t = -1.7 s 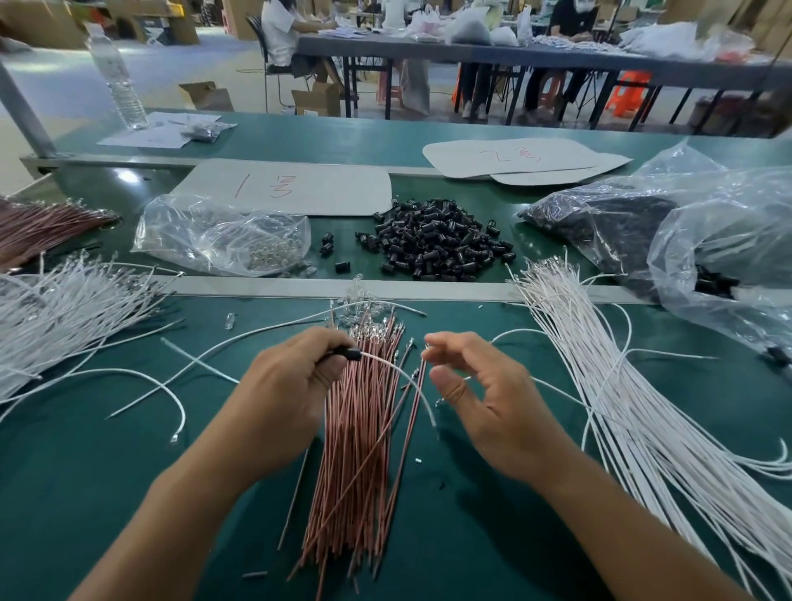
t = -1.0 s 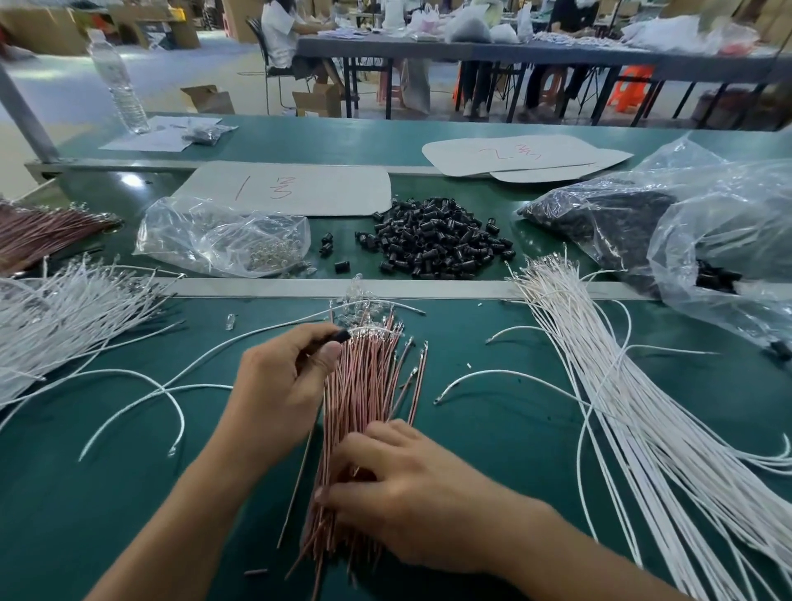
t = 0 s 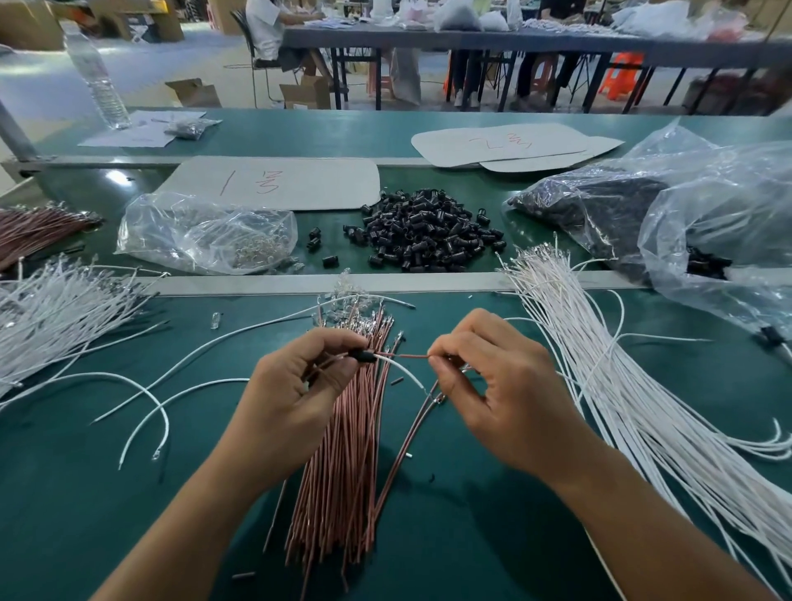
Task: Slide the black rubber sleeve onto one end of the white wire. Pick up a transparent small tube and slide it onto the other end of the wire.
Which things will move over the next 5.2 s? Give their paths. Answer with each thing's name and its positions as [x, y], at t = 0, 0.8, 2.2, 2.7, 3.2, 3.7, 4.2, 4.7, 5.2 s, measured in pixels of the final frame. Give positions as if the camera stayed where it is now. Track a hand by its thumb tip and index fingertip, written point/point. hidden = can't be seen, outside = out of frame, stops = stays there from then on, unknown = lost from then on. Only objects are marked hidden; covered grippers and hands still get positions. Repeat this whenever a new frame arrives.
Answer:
black rubber sleeve: [364, 356] [380, 370] [441, 360] [401, 390] [384, 385] [396, 389] [388, 397] hidden hidden
white wire: [235, 379] [251, 366] [330, 384] [266, 372] [260, 369] [256, 368] [258, 365] [239, 369] [210, 367]
reddish-brown wire: [415, 357] [404, 369] [388, 353] [274, 418] [265, 425] [236, 439] [262, 430] [249, 439] [197, 460]
left hand: [354, 366]/[369, 348] [372, 384]/[376, 367] [326, 359]/[340, 307] [412, 397]/[417, 354] [389, 387]/[398, 382] [370, 396]/[388, 351] [407, 403]/[414, 388] [380, 370]/[381, 385] [361, 370]/[360, 307]
right hand: [438, 353]/[434, 355] [421, 369]/[415, 370] [433, 358]/[436, 356] [407, 387]/[395, 373] [416, 379]/[406, 359] [418, 382]/[406, 358] [409, 401]/[406, 394] [413, 374]/[400, 355] [382, 340]/[375, 306]

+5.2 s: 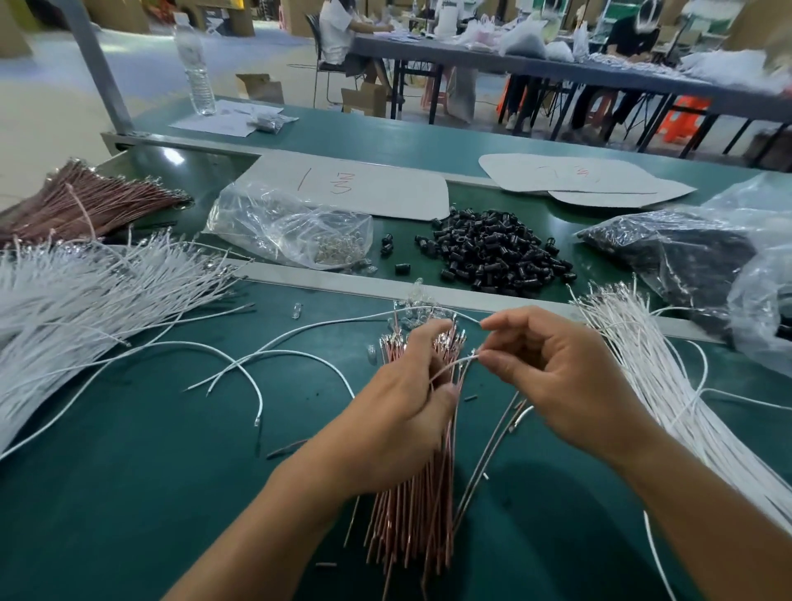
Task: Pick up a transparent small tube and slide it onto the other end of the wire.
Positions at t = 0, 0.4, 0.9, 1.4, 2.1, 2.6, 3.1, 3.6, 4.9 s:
white wire: [316, 358] [312, 349] [310, 352] [310, 347] [341, 367] [345, 365] [349, 366] [356, 371] [369, 375]
reddish-brown wire: [297, 445] [323, 435] [317, 431] [326, 432] [353, 449] [347, 454] [358, 455] [355, 461] [374, 453]
left hand: [457, 385]/[461, 323] [464, 388]/[460, 313] [442, 363]/[446, 370] [455, 384]/[457, 389] [481, 404]/[494, 407] [477, 399]/[493, 406] [495, 406]/[507, 407] [502, 414]/[527, 412] [510, 411]/[522, 394]
right hand: [482, 358]/[478, 325] [456, 382]/[456, 343] [460, 305]/[452, 314] [369, 330]/[353, 321] [510, 407]/[504, 392] [514, 408]/[510, 396] [509, 407]/[505, 398] [514, 407]/[510, 399] [526, 400]/[516, 393]

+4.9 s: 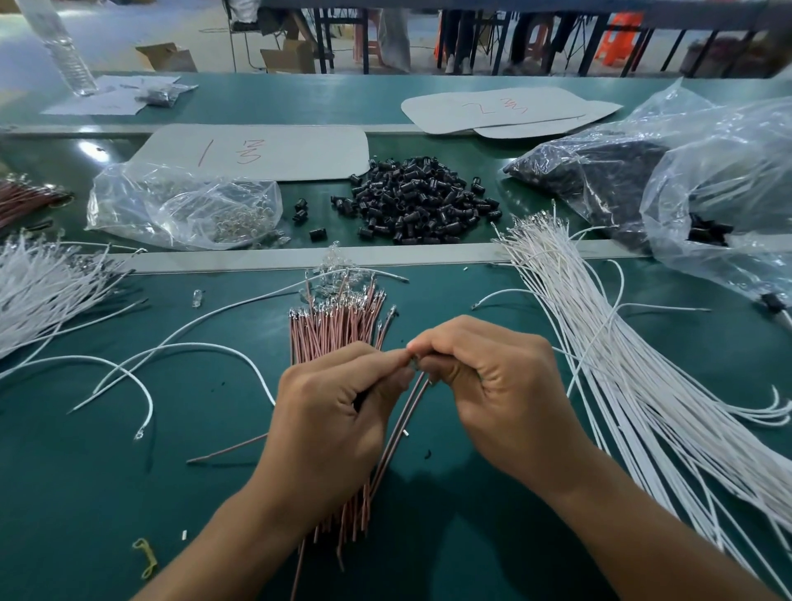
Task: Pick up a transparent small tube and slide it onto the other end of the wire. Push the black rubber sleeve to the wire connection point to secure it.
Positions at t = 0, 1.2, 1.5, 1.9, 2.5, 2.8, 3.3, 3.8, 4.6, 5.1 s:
black rubber sleeve: hidden [382, 413] [389, 411] [376, 406] [384, 409] [383, 412] [385, 426] [384, 431] [365, 450] [382, 414]
white wire: [241, 356] [241, 371] [244, 372] [235, 371] [239, 377] [240, 376] [242, 379] [241, 382] [234, 391] [232, 382]
reddish-brown wire: [257, 439] hidden hidden hidden hidden hidden hidden hidden hidden [411, 389]
small transparent tube: [415, 361] [411, 335] [398, 332] [381, 325] [400, 336] [401, 339] [411, 353] [414, 357] [415, 387] [434, 377]
left hand: [406, 365]/[419, 345] [404, 355]/[412, 339] [400, 351]/[412, 349] [382, 346]/[393, 341] [397, 355]/[406, 349] [399, 356]/[405, 351] [407, 373]/[417, 370] [410, 376]/[417, 372] [419, 410]/[410, 415] [375, 388]/[406, 405]
right hand: [427, 350]/[413, 345] [408, 362]/[408, 366] [402, 367]/[404, 362] [400, 374]/[383, 350] [404, 367]/[409, 353] [401, 371]/[407, 360] [407, 388]/[419, 377] [414, 397]/[426, 381] [398, 416]/[392, 364] [444, 371]/[434, 370]

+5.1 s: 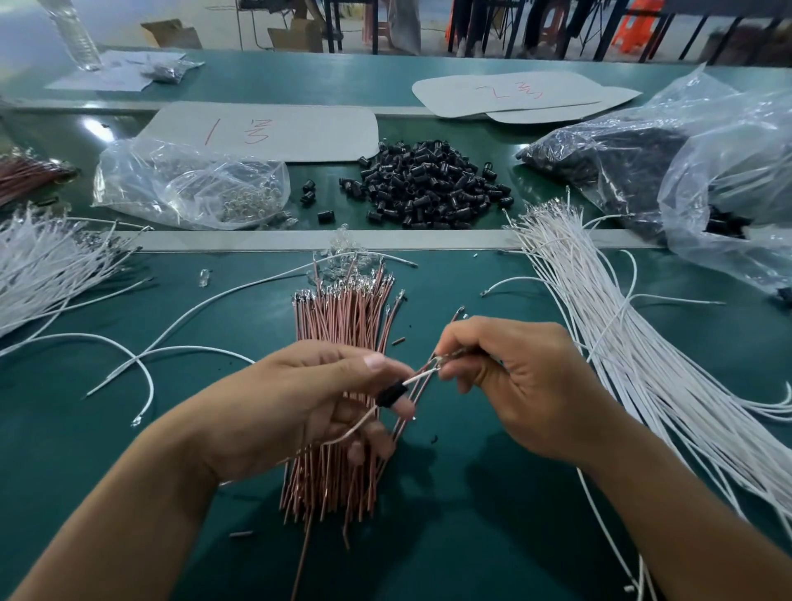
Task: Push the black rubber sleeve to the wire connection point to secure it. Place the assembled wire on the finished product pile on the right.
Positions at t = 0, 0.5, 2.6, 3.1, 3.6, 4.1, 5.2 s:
black rubber sleeve: [391, 394] [404, 365] hidden hidden hidden hidden hidden
white wire: [241, 358] [254, 338] hidden hidden hidden hidden hidden
white wire: [566, 336] [566, 336] [566, 336] [566, 336] [566, 336] [482, 268] [484, 216]
left hand: [386, 367]/[415, 386] [402, 384]/[396, 371] unknown

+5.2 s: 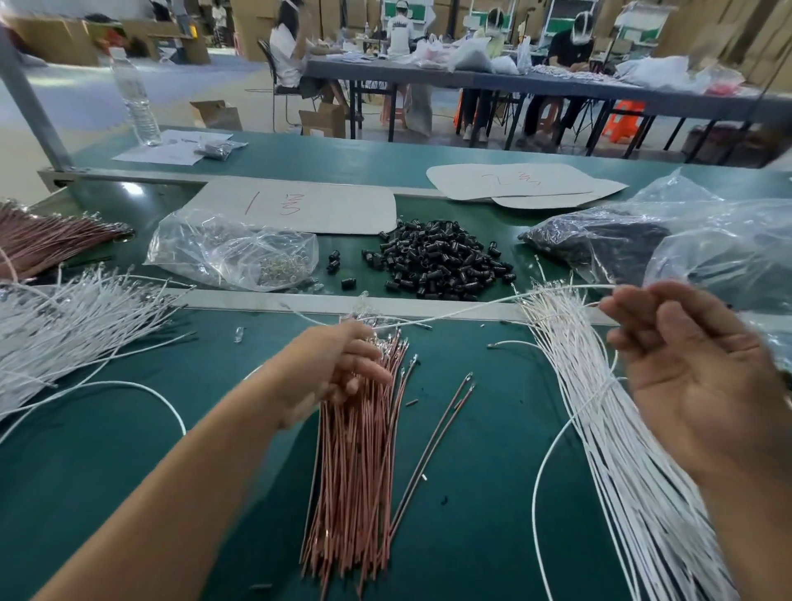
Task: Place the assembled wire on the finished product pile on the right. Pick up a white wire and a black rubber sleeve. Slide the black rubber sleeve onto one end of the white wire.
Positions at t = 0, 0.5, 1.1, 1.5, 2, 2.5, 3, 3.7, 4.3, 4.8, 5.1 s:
white wire: [495, 301] [506, 424] [501, 428] [445, 373] [451, 378] [459, 381] [492, 378] [563, 408] [560, 404] [555, 412] [414, 414]
black rubber sleeve: hidden hidden [426, 319] [409, 429] [409, 432] [402, 437] [399, 444] [394, 434] [419, 449] [431, 440] [461, 423]
left hand: [365, 331]/[377, 358] [390, 278]/[406, 271] [431, 331]/[428, 321] [430, 445]/[426, 422] [432, 441]/[426, 416] [425, 435]/[423, 441] [417, 437]/[413, 451] [414, 448]/[411, 430] [439, 460]/[434, 440] [419, 435]/[419, 410] [374, 397]/[384, 365]
right hand: [669, 301]/[654, 277] [664, 337]/[661, 312] [592, 345]/[581, 318] [446, 426]/[449, 432] [438, 438]/[442, 442] [440, 435]/[445, 441] [441, 442]/[441, 451] [448, 424]/[458, 434] [436, 437]/[441, 443] [436, 447]/[425, 419] [456, 423]/[453, 417]

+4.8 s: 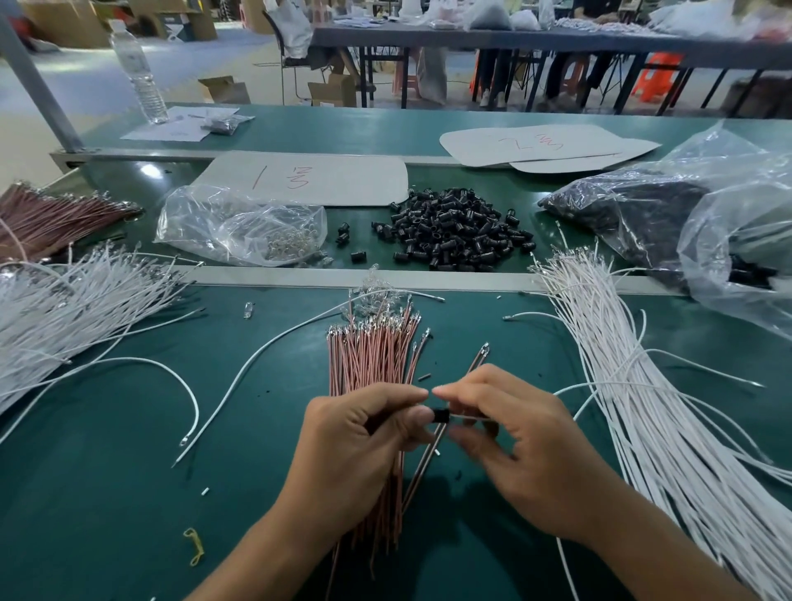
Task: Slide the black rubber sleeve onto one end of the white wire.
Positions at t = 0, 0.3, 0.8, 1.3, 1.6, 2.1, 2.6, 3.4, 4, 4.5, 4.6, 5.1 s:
white wire: [575, 387] [426, 390] [256, 520] [395, 334] [409, 354] [445, 397] [446, 396] [404, 420] [377, 417] [283, 455] [420, 402] [465, 403]
black rubber sleeve: [441, 415] [473, 397] [436, 402] [367, 352] [380, 365] [415, 393] [413, 387] [440, 407] [486, 375] [455, 399] [458, 397] [435, 403]
reddish-brown wire: [432, 449] [432, 449] [432, 449] [513, 392] [467, 377] [467, 378] [467, 389] [433, 410] [444, 375] [442, 405] [434, 399] [283, 463]
left hand: [428, 410]/[428, 384] [380, 371]/[390, 337] [439, 400]/[448, 378] [357, 352]/[381, 361] [386, 373]/[395, 363] [419, 401]/[421, 388] [417, 399]/[419, 379] [439, 422]/[442, 399] [299, 352]/[302, 361] [429, 409]/[428, 410] [407, 400]/[403, 416] [433, 412]/[442, 394]
right hand: [447, 423]/[434, 393] [468, 398]/[464, 392] [440, 396]/[445, 368] [422, 472]/[421, 473] [475, 383]/[473, 390] [480, 375]/[477, 380] [478, 386]/[478, 395] [448, 406]/[443, 399] [494, 370]/[489, 368] [463, 393]/[458, 390] [466, 391]/[462, 390] [456, 408]/[450, 379]

